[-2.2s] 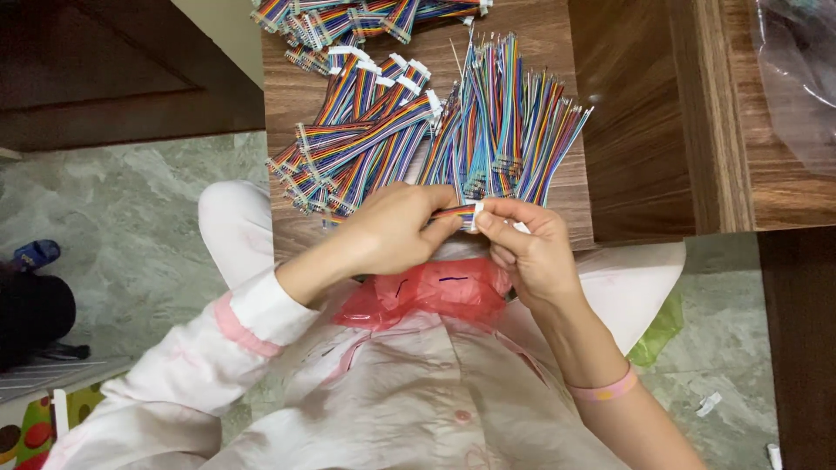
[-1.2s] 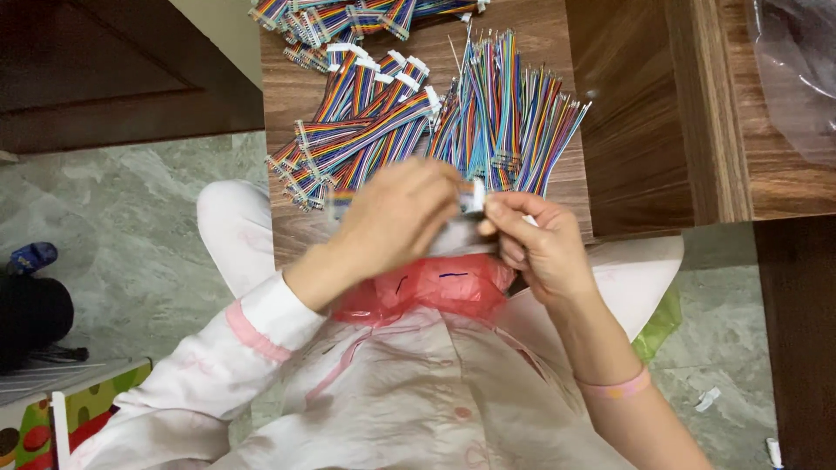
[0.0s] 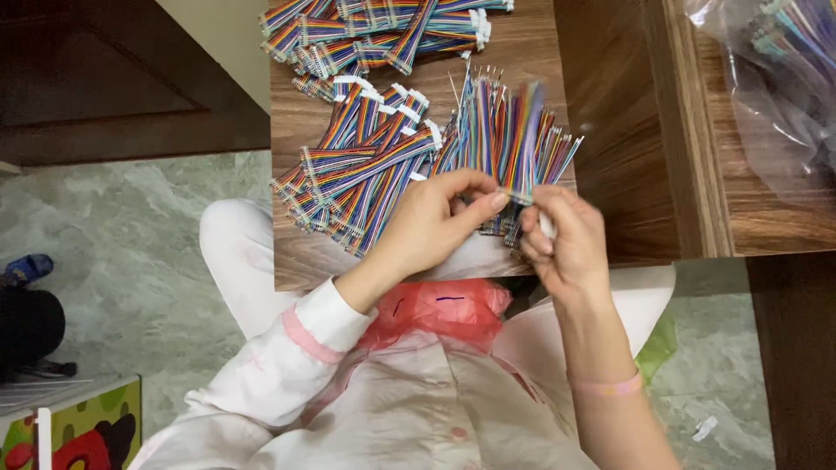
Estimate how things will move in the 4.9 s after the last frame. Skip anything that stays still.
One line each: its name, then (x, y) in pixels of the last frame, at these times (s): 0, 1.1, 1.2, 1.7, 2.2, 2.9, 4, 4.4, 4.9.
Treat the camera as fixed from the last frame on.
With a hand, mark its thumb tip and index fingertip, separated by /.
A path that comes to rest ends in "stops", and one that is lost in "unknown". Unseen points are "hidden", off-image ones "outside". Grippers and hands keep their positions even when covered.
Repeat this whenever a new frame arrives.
rainbow ribbon cable: (525, 144) (486, 159) (484, 160) (453, 194) (444, 282) (431, 272) (413, 277) (396, 273) (392, 271)
handful of white plastic connectors: (545, 226) (524, 255) (522, 258) (506, 276) (511, 267) (519, 254) (501, 290) (510, 288) (514, 289)
left hand: (500, 204)/(497, 195) (486, 237)/(489, 246) (493, 228)/(498, 239) (466, 185)/(472, 197) (501, 250)/(502, 249) (476, 244)/(480, 241) (468, 261)/(475, 262) (454, 275)/(457, 278) (456, 274)/(457, 278)
right hand: (535, 193)/(532, 193) (490, 243)/(482, 244) (482, 247)/(477, 251) (470, 264)/(466, 270) (498, 213)/(485, 213) (520, 215)/(485, 196) (477, 269)/(466, 250) (489, 262)/(475, 249) (487, 265)/(473, 251)

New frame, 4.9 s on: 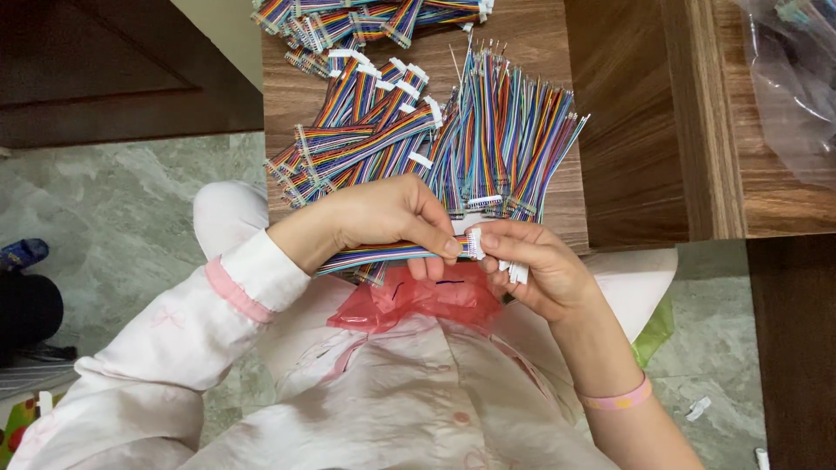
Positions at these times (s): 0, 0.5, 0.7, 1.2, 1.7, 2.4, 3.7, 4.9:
handful of white plastic connectors: (515, 272) (512, 272) (514, 273) (513, 276) (509, 277) (512, 279) (511, 270) (504, 257)
left hand: (456, 257)/(457, 260) (456, 256)/(457, 260) (457, 257)/(456, 259) (456, 260)/(455, 262) (452, 261)/(452, 266) (455, 261)/(456, 264) (453, 266)/(453, 266) (449, 252)/(444, 274)
right hand: (487, 247)/(474, 234) (487, 248)/(474, 234) (488, 251)/(474, 237) (487, 253)/(475, 237) (479, 253)/(470, 239) (480, 250)/(470, 233) (473, 255)/(466, 238) (464, 253)/(465, 242)

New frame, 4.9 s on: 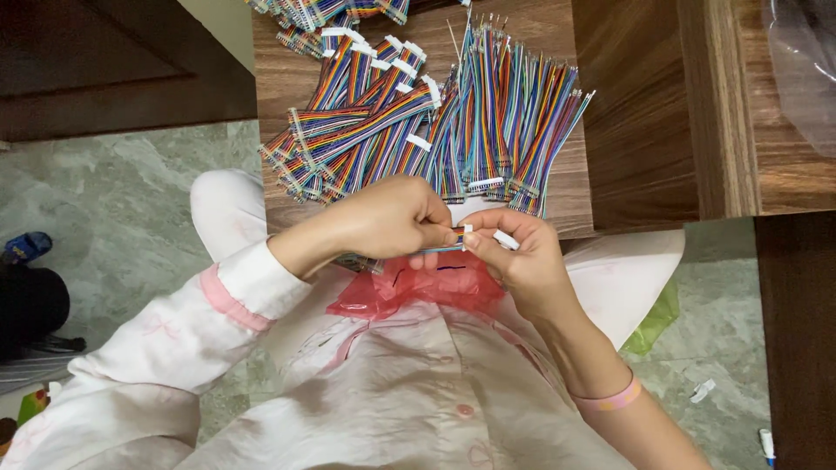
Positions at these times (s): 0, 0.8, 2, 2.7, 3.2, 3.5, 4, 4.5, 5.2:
rainbow ribbon cable: (396, 248) (390, 220) (378, 121) hidden hidden hidden hidden hidden hidden
bunch of rainbow cables with white connectors: (354, 117) (354, 117) (353, 115) (349, 118) outside outside outside (395, 1) (395, 1)
white plastic connector housing: (466, 236) (459, 216) (444, 111) hidden hidden hidden hidden hidden hidden
rainbow ribbon cable: hidden hidden hidden hidden hidden hidden hidden (511, 110) (490, 99)
left hand: (449, 236)/(444, 259) (437, 220)/(444, 229) (362, 209)/(347, 112) (366, 155)/(328, 61) (338, 58)/outside (397, 4)/outside (433, 34)/outside (434, 59)/outside (492, 177)/(493, 185)
right hand: (465, 238)/(465, 227) (462, 218)/(459, 204) (429, 205)/(421, 187) (453, 202)/(448, 189) (449, 200)/(449, 185) (450, 201)/(446, 185) (469, 202)/(472, 174) (505, 165)/(523, 178) (486, 187)/(475, 202)

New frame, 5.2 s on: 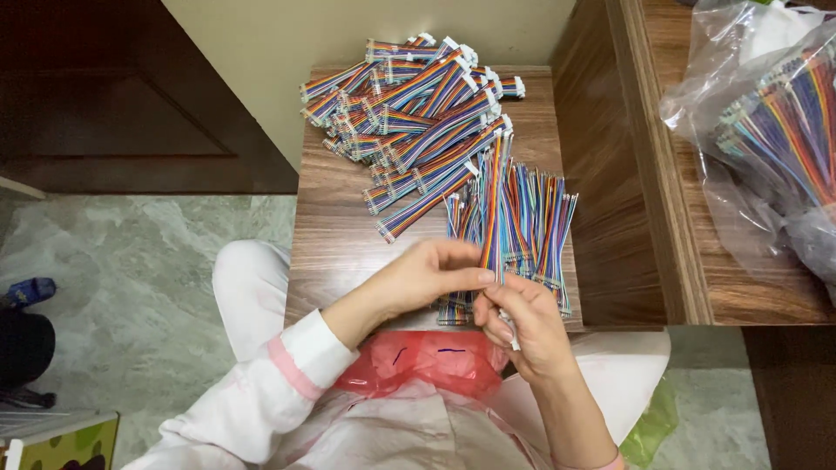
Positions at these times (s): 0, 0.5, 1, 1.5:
rainbow ribbon cable: (494, 211) (457, 229) (449, 266) (443, 322)
left hand: (493, 274)/(493, 281) (468, 229)/(474, 233) (451, 208)/(463, 207) (486, 288)/(490, 293)
right hand: (487, 282)/(478, 294) (466, 298)/(459, 317) (455, 337)/(456, 363) (498, 262)/(478, 264)

